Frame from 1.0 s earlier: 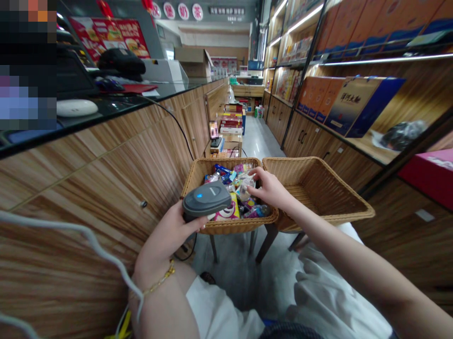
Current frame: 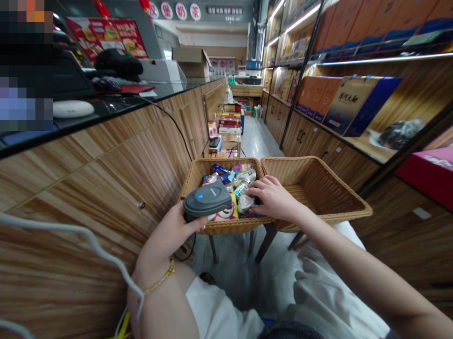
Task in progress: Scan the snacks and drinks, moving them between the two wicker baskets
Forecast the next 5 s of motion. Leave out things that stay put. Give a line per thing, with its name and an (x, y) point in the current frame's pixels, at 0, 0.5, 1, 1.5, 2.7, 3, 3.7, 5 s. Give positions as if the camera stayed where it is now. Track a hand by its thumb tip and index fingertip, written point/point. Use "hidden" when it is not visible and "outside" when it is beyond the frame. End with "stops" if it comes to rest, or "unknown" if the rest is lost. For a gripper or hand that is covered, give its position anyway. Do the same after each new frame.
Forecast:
gray barcode scanner: (207, 199) (207, 199) (209, 199) (214, 199) (212, 200) (210, 201) (199, 199) (193, 199)
small clear candy box: (245, 202) (246, 204) (253, 191) (256, 189) (255, 191) (263, 181) hidden (282, 192)
left hand: (216, 214)/(208, 210) (217, 215)/(205, 215) (220, 216)/(208, 215) (222, 218)/(213, 212) (218, 220)/(210, 213) (216, 220)/(206, 214) (206, 216)/(197, 210) (205, 214)/(193, 213)
right hand: (252, 208)/(247, 198) (252, 208)/(239, 199) (258, 198)/(254, 187) (262, 196)/(258, 184) (263, 197)/(256, 187) (270, 190)/(267, 175) (251, 199)/(243, 186) (206, 214)/(219, 195)

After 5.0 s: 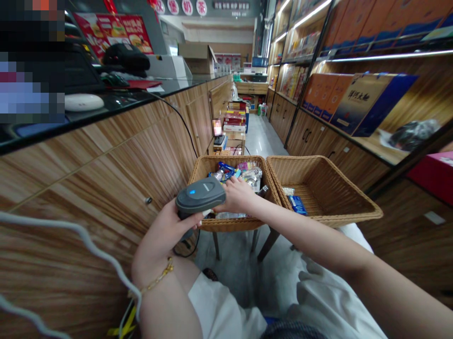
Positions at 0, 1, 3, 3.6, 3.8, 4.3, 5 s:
gray barcode scanner: (201, 195) (204, 193) (206, 192) (200, 192) (200, 191) (212, 194) (214, 194)
yellow box with pink bear: hidden (240, 187) (306, 182) (312, 189) (315, 192) (323, 201) (323, 201)
clear wand of colorful candy: hidden hidden (252, 174) (252, 174) (249, 175) (263, 177) (266, 175)
left hand: (213, 211)/(200, 209) (211, 209)/(204, 205) (219, 208)/(208, 203) (210, 208)/(200, 208) (210, 208)/(200, 206) (220, 210)/(211, 205) (222, 210)/(212, 204)
right hand: (212, 211)/(224, 192) (243, 204)/(236, 169) (299, 169)/(304, 155) (251, 175)/(251, 172) (252, 176)/(251, 177) (276, 180)/(274, 177) (280, 179)/(279, 175)

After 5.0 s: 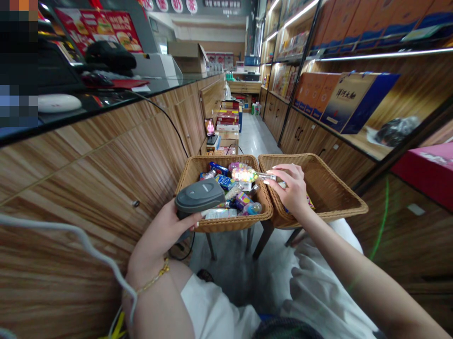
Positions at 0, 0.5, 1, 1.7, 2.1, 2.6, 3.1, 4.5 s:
gray barcode scanner: (200, 196) (194, 195) (192, 194) (191, 195) (191, 194) (197, 195) (201, 195) (194, 196)
left hand: (207, 212)/(199, 207) (202, 211)/(193, 209) (201, 211)/(190, 209) (198, 211)/(189, 211) (199, 213)/(188, 211) (204, 210)/(197, 206) (206, 211)/(199, 207) (201, 211)/(194, 207)
right hand: (268, 178)/(267, 175) (270, 178)/(269, 175) (278, 173)/(277, 170) (252, 175)/(249, 171) (250, 175)/(249, 174) (251, 181)/(250, 177) (252, 186)/(251, 180) (249, 183)/(245, 179)

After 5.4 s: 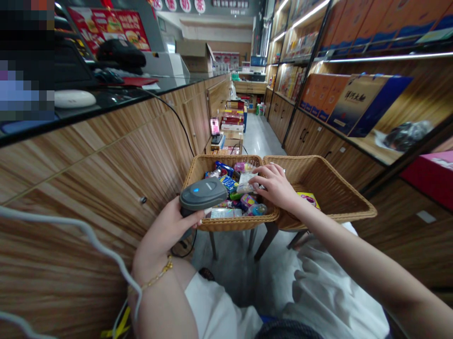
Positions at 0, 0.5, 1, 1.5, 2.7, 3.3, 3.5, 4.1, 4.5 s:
small clear candy bottle: (246, 188) (249, 188) (249, 185) (253, 175) (265, 166) (324, 193) stops
clear wand of pastel candy: hidden hidden hidden hidden hidden hidden hidden (257, 191) (254, 181)
right hand: (255, 187)/(250, 185) (257, 193)/(252, 187) (259, 188)/(254, 182) (264, 183)/(259, 177) (273, 175)/(269, 167) (260, 188)/(259, 180) (259, 194)/(259, 188) (265, 183)/(264, 183) (266, 178)/(264, 175)

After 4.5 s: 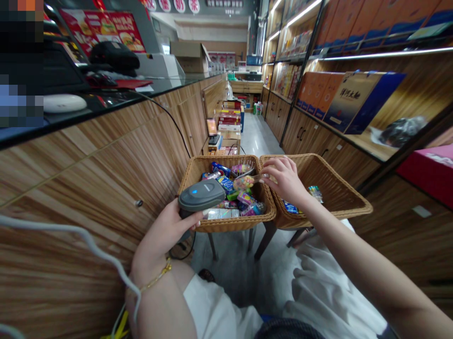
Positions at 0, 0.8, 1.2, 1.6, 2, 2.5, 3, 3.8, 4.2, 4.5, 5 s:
clear wand of pastel candy: (249, 182) (250, 175) (251, 175) (280, 163) (282, 177) (285, 194) stops
snack pouch with white label: (245, 173) (245, 173) (245, 173) (245, 173) (245, 173) (245, 173) (233, 179) (230, 175) (236, 171) (239, 170) (281, 174)
left hand: (210, 211)/(200, 209) (208, 210)/(199, 210) (207, 210)/(197, 210) (204, 211)/(195, 211) stops
right hand: (262, 178)/(259, 176) (268, 177)/(263, 172) (267, 177)/(263, 172) (294, 168)/(291, 162) (263, 180)/(257, 173) (249, 176)/(235, 177) (249, 184)/(232, 175) (245, 186)/(238, 163) (249, 182)/(244, 158) (251, 181)/(248, 159) (271, 168)/(279, 155)

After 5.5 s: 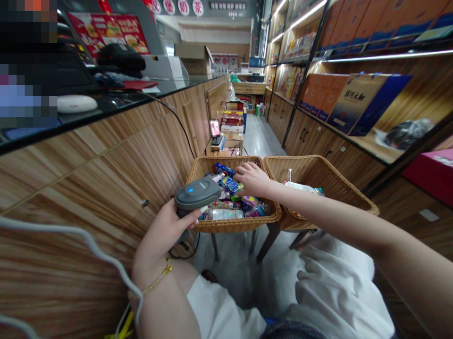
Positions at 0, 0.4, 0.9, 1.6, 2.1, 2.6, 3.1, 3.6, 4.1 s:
blue gum pack: (231, 185) (228, 184) (238, 172) (245, 171) (270, 160) (286, 189) hidden hidden hidden
right hand: (236, 195)/(236, 180) (233, 193)/(233, 183) (244, 167)/(249, 175) (254, 163)/(256, 173) (283, 154)/(282, 161) (273, 162)/(272, 161) (232, 171)/(217, 169) (222, 171)/(212, 173) (241, 181)/(222, 169)

